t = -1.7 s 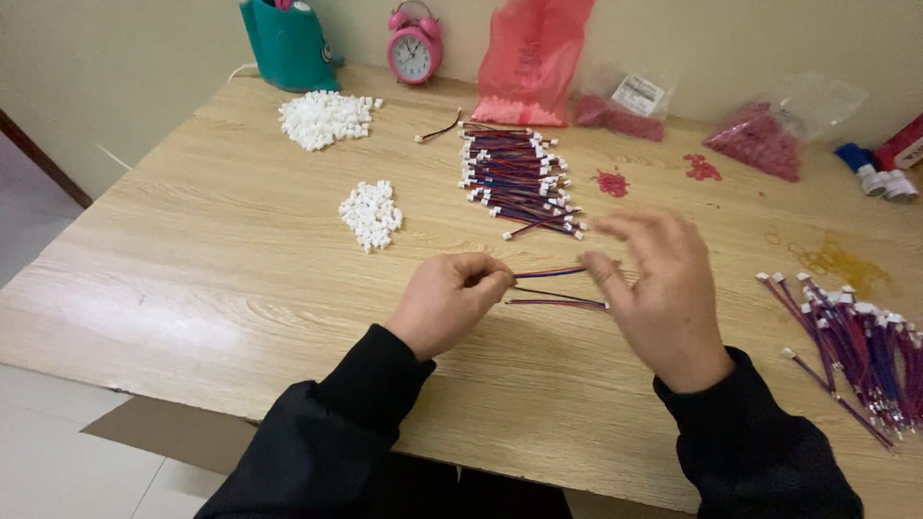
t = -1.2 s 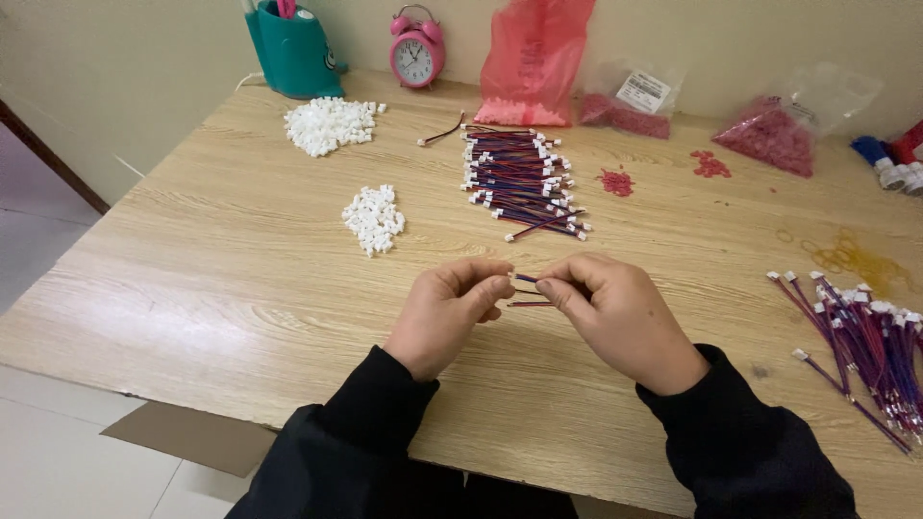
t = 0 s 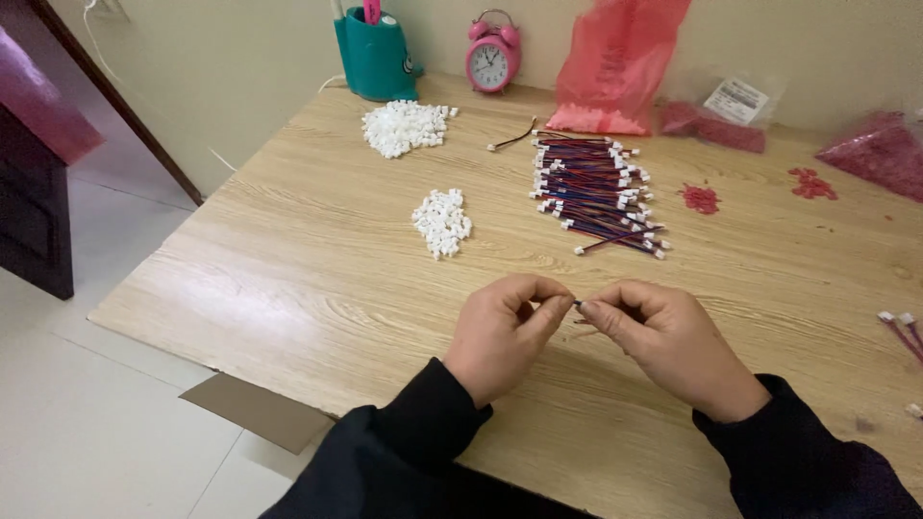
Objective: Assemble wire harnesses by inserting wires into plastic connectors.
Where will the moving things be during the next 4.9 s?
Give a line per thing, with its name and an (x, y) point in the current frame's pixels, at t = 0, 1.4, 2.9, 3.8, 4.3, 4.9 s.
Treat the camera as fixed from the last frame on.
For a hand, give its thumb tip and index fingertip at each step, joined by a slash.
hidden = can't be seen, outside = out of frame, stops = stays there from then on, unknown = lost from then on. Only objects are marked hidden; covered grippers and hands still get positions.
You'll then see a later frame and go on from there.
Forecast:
red, blue and black wire harness: (578, 303) (596, 292) (605, 286) (604, 299) stops
left hand: (565, 301)/(569, 294) (521, 279)/(519, 267) (585, 290)/(588, 272) (577, 293)/(578, 274) (583, 300)/(587, 285) (588, 296)/(590, 294)
right hand: (588, 305)/(581, 313) (603, 297)/(598, 297) (615, 288)/(606, 289) (617, 302)/(609, 308) (617, 302)/(612, 309) (609, 303)/(603, 298)

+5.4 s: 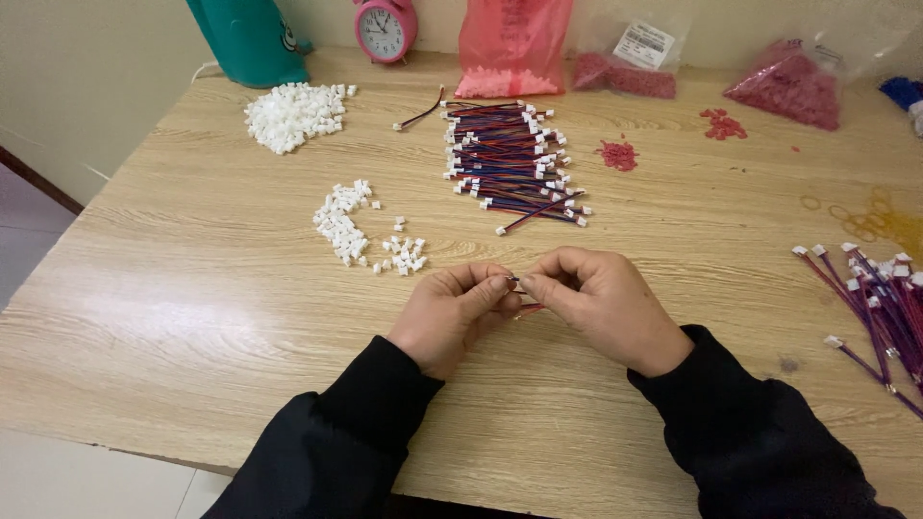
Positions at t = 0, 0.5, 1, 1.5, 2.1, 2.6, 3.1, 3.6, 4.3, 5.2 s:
right hand: (526, 281)/(520, 283) (534, 281)/(534, 287) (537, 283)/(535, 289) (536, 284)/(531, 289) (534, 282)/(535, 289) (534, 290)/(537, 301) stops

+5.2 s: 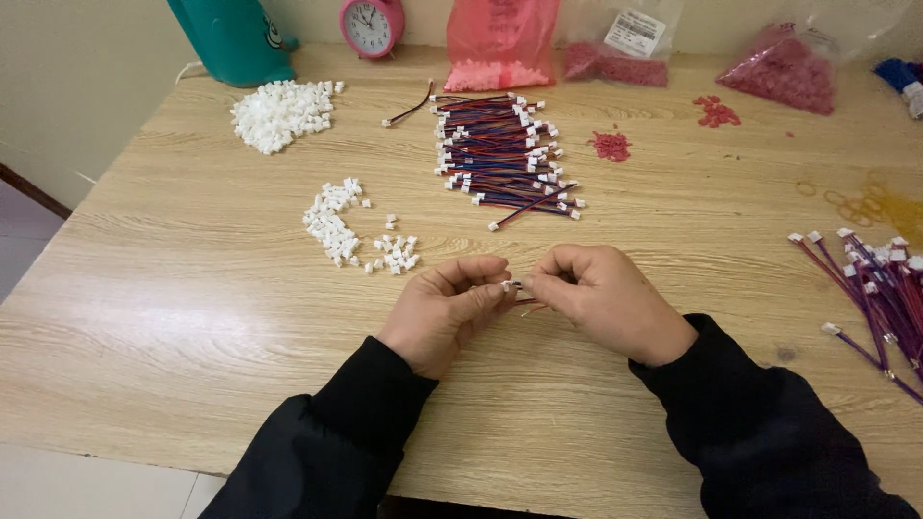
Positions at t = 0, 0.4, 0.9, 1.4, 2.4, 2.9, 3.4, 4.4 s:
red, blue and black wire harness: (519, 285) (520, 286) (519, 287) (519, 287) (515, 278) (522, 237) stops
small white plastic connector: (508, 285) (507, 288) (506, 287) (506, 287) (503, 275) (514, 235) (513, 242) (504, 244)
left hand: (504, 290)/(504, 266) (507, 292)/(504, 265) (505, 291)/(501, 263) (505, 290)/(500, 263) (499, 277)/(497, 260) (505, 236)/(509, 222) (507, 245)/(512, 233) (494, 241)/(502, 232)
right hand: (532, 282)/(532, 292) (531, 286)/(531, 294) (536, 289)/(532, 294) (533, 289)/(531, 295) (522, 278)/(521, 283) (535, 243)/(534, 249) (526, 247)/(523, 250) (528, 250)/(538, 257)

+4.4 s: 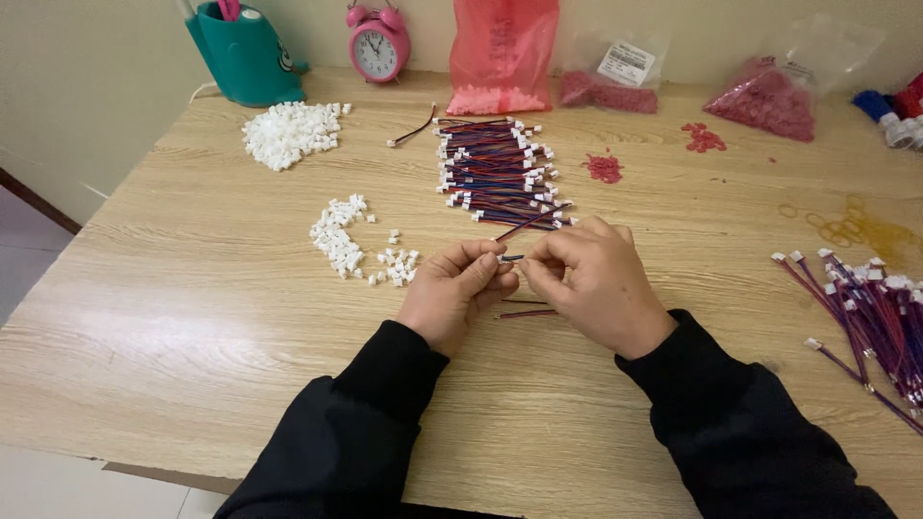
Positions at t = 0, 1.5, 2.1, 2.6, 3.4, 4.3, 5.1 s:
red, blue and black wire harness: (532, 308) (559, 311) (588, 352) (588, 345) (514, 340) (516, 327) (513, 332)
small white plastic connector: (502, 259) (487, 267) stops
left hand: (493, 257)/(499, 248) (482, 250)/(480, 219) (565, 329)/(567, 319) (524, 319)/(534, 320) (511, 312)/(517, 303) (500, 307)/(503, 302) (499, 306)/(502, 304)
right hand: (524, 265)/(533, 272) (599, 320)/(601, 304) (584, 323)/(584, 319) (610, 302)/(608, 288) (526, 308)/(527, 319) (529, 301)/(523, 307) (528, 303)/(520, 309)

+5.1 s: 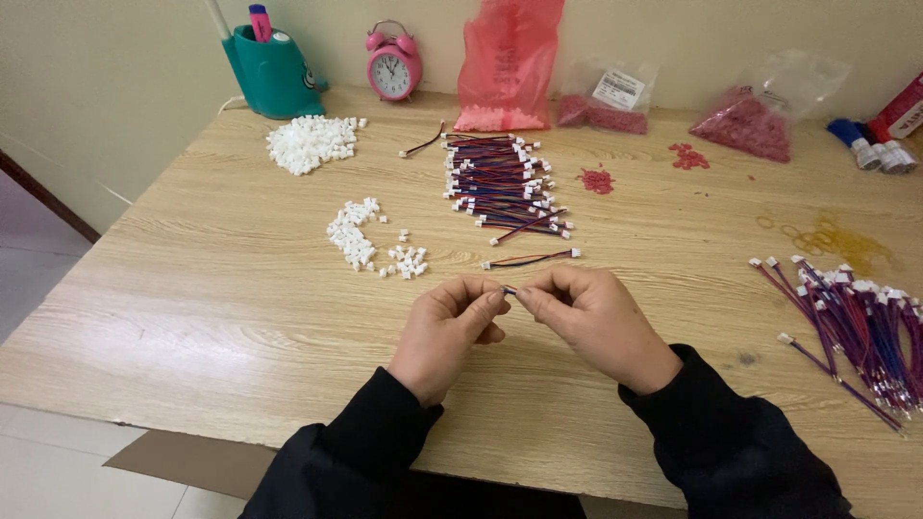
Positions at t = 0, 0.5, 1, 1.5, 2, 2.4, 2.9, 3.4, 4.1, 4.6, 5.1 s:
red, blue and black wire harness: (512, 291) (520, 338) (531, 471) (513, 480) (516, 506) (510, 491) (501, 504) (498, 491) (500, 303) (508, 288) (504, 288)
left hand: (499, 295)/(502, 293) (506, 343)/(512, 343) (513, 455)/(521, 450) (490, 475)/(501, 468) (498, 478)/(514, 470) (484, 480)/(500, 471) (477, 488)/(490, 482) (483, 482)/(491, 473) (419, 270)/(421, 249) (430, 280)/(431, 274) (440, 280)/(439, 273)
right hand: (525, 288)/(519, 294) (535, 350)/(529, 353) (537, 493)/(529, 492) (529, 497)/(521, 508) outside (526, 514)/(511, 512) outside/(497, 510) (503, 505)/(490, 503) (503, 309)/(502, 311) (512, 296)/(506, 297) (507, 293)/(501, 295)

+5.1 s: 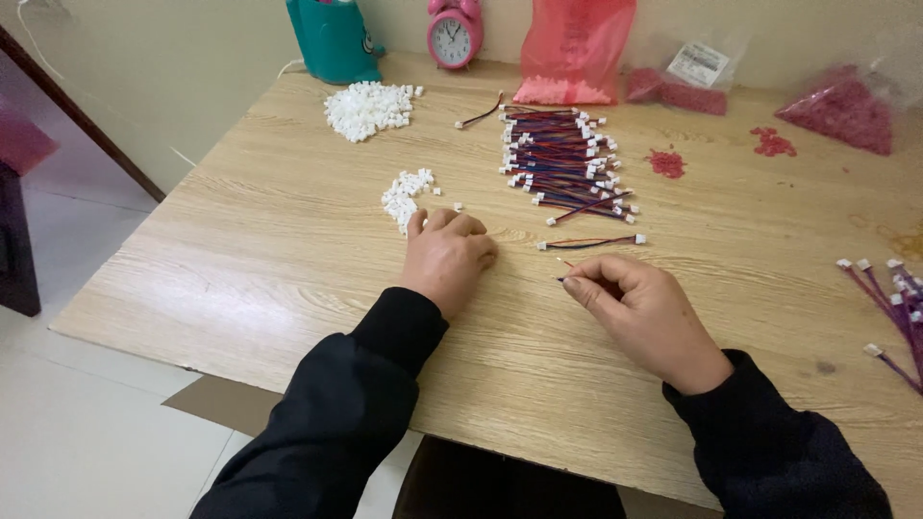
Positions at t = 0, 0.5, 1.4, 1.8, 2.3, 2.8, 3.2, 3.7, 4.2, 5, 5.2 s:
red, blue and black wire harness: (568, 272) (563, 280) (558, 285) (556, 289) (556, 291) (561, 295) (560, 296) (559, 295) (555, 292) stops
left hand: (492, 259)/(492, 251) (543, 291)/(532, 282) (532, 292)/(532, 284) (529, 294)/(540, 284) (530, 292)/(541, 282) (531, 293)/(543, 285) (528, 293)/(541, 285) (538, 294)/(547, 286) (524, 287)/(532, 278) (537, 294)/(542, 293) (537, 291)/(542, 289)
right hand: (571, 279)/(563, 280) (566, 293)/(561, 302) (565, 295)/(562, 302) (562, 293)/(559, 305) (563, 294)/(566, 309) (568, 292)/(581, 309) (563, 294)/(580, 310) (563, 292)/(577, 310) (566, 291)/(567, 304) (564, 292)/(559, 295) (566, 286)/(560, 294)

